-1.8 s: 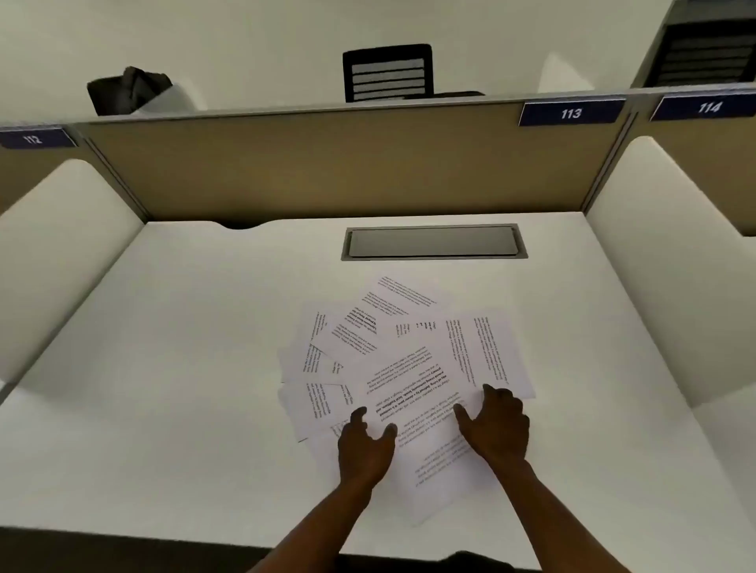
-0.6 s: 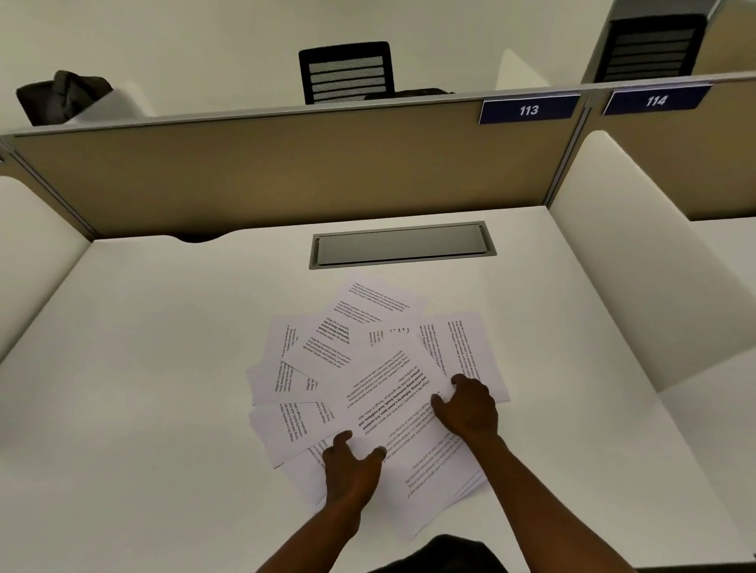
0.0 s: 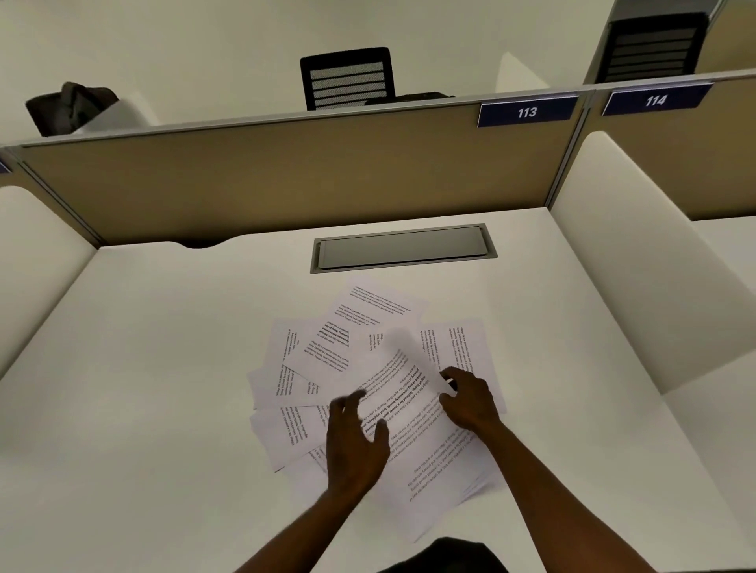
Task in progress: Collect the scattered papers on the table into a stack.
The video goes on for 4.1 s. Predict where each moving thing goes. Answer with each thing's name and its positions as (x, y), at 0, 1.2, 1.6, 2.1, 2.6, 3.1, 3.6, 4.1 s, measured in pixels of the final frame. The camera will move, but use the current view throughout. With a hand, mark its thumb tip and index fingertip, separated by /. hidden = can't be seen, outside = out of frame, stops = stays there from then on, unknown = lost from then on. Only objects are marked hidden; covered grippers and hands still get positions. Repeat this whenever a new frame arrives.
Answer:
stack of printed white papers: (411, 431) (420, 366) (415, 357) (422, 367) (433, 372) (470, 385) (510, 401) (452, 403)
left hand: (386, 419)/(367, 389) (378, 354)/(379, 351) (378, 359)/(370, 344) (373, 368)/(371, 353) (385, 396)/(387, 378) (433, 359)/(426, 338) (413, 343)/(415, 343) (428, 333)/(426, 316)
right hand: (440, 395)/(440, 375) (473, 378)/(479, 374) (459, 362)/(454, 345) (468, 379)/(463, 367) (467, 396)/(467, 381) (494, 407)/(501, 387) (526, 426)/(536, 411) (461, 428)/(478, 415)

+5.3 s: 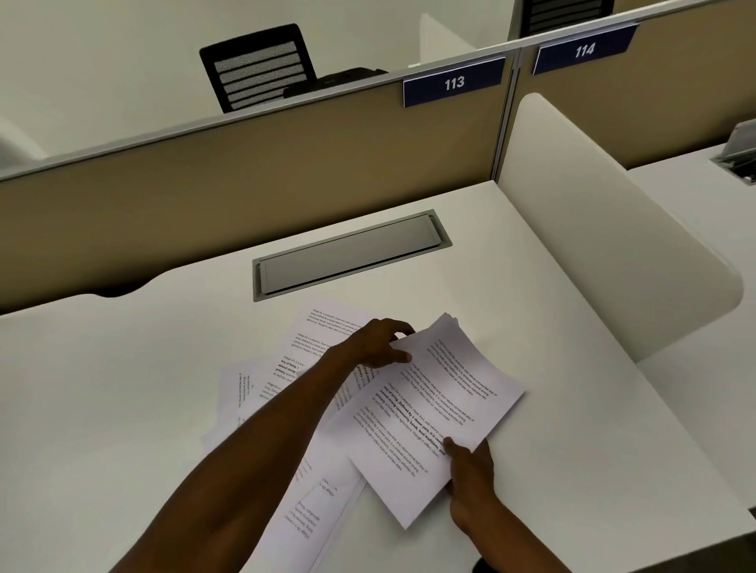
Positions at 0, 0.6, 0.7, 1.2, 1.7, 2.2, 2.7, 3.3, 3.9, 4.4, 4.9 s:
stack of printed white papers: (428, 416) (425, 382) (428, 382) (442, 349) (457, 325) (457, 320) (411, 359) (344, 379) (338, 380) (339, 379) (332, 377)
left hand: (409, 358)/(410, 336) (406, 331)/(409, 309) (404, 332)/(411, 307) (391, 325)/(395, 304) (410, 339)/(410, 313) (401, 345)/(409, 324) (348, 347)/(347, 341) (295, 352)/(276, 349) (310, 341)/(283, 341) (311, 338)/(285, 336) (297, 345)/(288, 333)
right hand: (444, 445)/(460, 425) (445, 412)/(465, 399) (446, 398)/(467, 389) (480, 355)/(488, 335) (498, 334)/(503, 309) (502, 334)/(502, 314) (448, 361)/(451, 340) (375, 380)/(386, 366) (368, 383)/(382, 368) (367, 384)/(380, 368) (363, 385)/(374, 366)

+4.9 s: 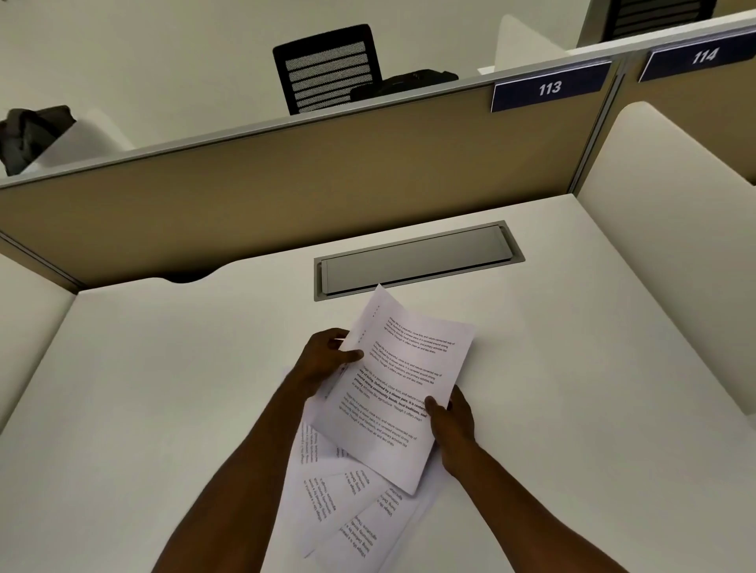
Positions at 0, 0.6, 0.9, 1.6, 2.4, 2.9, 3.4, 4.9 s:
stack of printed white papers: (396, 390) (398, 365) (399, 350) (403, 405) (354, 417) (353, 421) (351, 420) (409, 432)
left hand: (364, 353)/(353, 339) (371, 354)/(364, 321) (372, 356)/(359, 326) (403, 453)/(396, 442) (356, 438)/(347, 454) (350, 444)/(340, 456) (352, 451)/(314, 477) (385, 472)/(361, 451)
right hand: (427, 401)/(438, 382) (428, 377)/(435, 357) (442, 336)/(453, 321) (405, 345)/(394, 339) (343, 367)/(337, 356) (336, 375)/(337, 353) (343, 377)/(345, 356) (409, 374)/(390, 362)

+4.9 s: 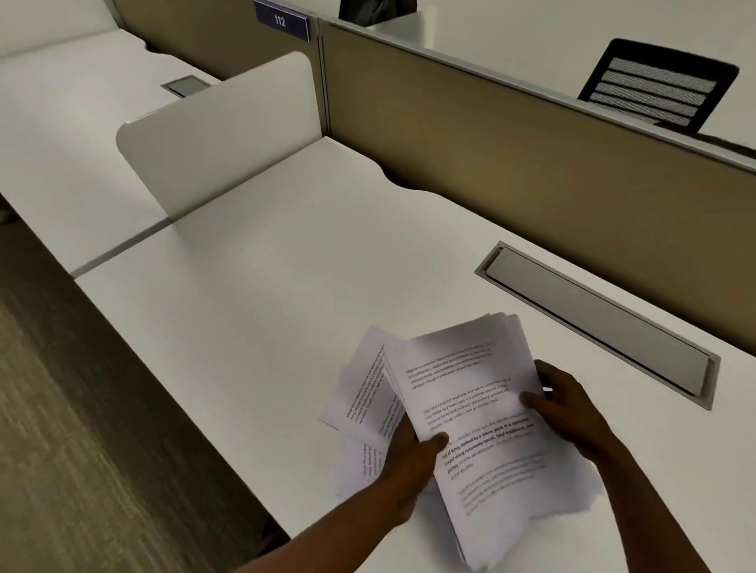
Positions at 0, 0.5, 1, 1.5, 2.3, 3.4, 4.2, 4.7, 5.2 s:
stack of printed white papers: (484, 431) (436, 411) (421, 416) (429, 413) (434, 412) (449, 415) (464, 404) (487, 399) (519, 406)
left hand: (445, 437)/(437, 406) (405, 449)/(391, 439) (399, 437)/(386, 433) (404, 419)/(392, 419) (408, 422)/(372, 418) (423, 406)/(399, 397) (447, 396)/(427, 374) (462, 394)/(442, 349) (491, 398)/(476, 353)
right hand: (521, 394)/(514, 370) (462, 360)/(449, 345) (441, 367)/(436, 354) (453, 368)/(451, 356) (448, 369)/(460, 348) (482, 378)/(483, 354) (487, 381)/(482, 364) (506, 374)/(511, 356) (538, 383)/(542, 357)

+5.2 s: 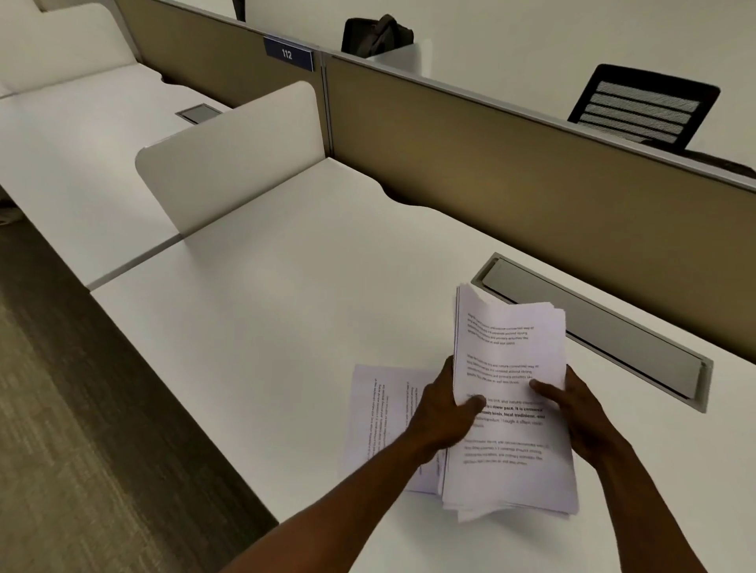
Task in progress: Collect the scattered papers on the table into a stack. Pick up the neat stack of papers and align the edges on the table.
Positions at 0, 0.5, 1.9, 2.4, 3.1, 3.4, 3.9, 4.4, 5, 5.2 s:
stack of printed white papers: (512, 404) (502, 440) (438, 438) (460, 442) (478, 470) (467, 470) (462, 472) stops
left hand: (483, 396)/(469, 354) (472, 462)/(469, 432) (409, 445)/(405, 440) (417, 427)/(413, 419) (436, 439)/(430, 420) (425, 450)/(415, 425) (429, 450)/(395, 411) (413, 416)/(410, 427) (416, 427)/(407, 409) (416, 430)/(411, 409)
right hand: (529, 382)/(533, 358) (535, 400)/(526, 380) (444, 394)/(456, 377) (483, 413)/(491, 405) (524, 462)/(545, 451) (511, 461)/(528, 450) (497, 447)/(537, 446) (528, 454)/(523, 457) (520, 466)/(514, 454) (513, 459)/(510, 445)

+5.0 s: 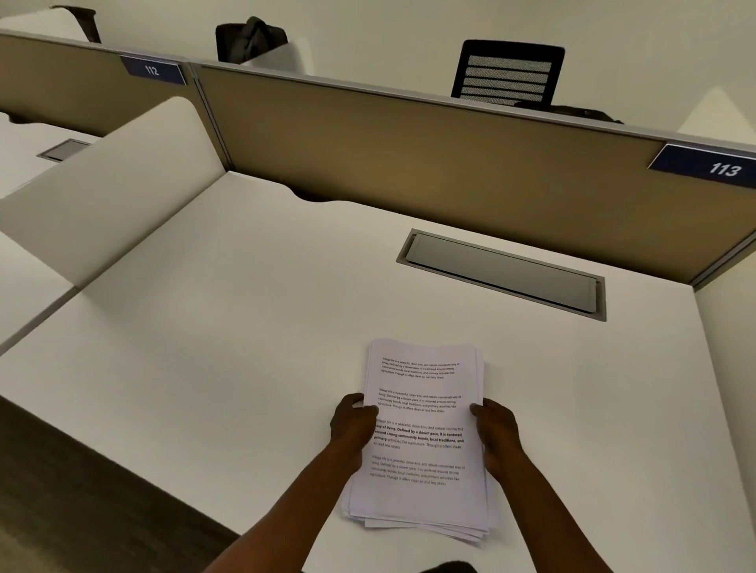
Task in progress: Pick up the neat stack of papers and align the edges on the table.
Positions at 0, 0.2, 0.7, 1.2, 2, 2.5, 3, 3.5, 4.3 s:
stack of printed white papers: (423, 432) (420, 432) (423, 429) (426, 415) (443, 343) (440, 355) stops
left hand: (373, 408)/(362, 395) (373, 410)/(366, 393) (385, 410)/(383, 393) (389, 398)/(384, 371) (397, 346)/(390, 313) (401, 359)/(394, 338) (402, 348)/(396, 331) (398, 346)/(393, 327) (399, 353)/(396, 338)
right hand: (471, 412)/(463, 404) (464, 408)/(459, 397) (465, 406)/(479, 392) (460, 394)/(467, 380) (488, 351)/(490, 335) (467, 374)/(479, 354) (470, 366)/(478, 352) (466, 371)/(477, 352) (464, 374)/(473, 360)

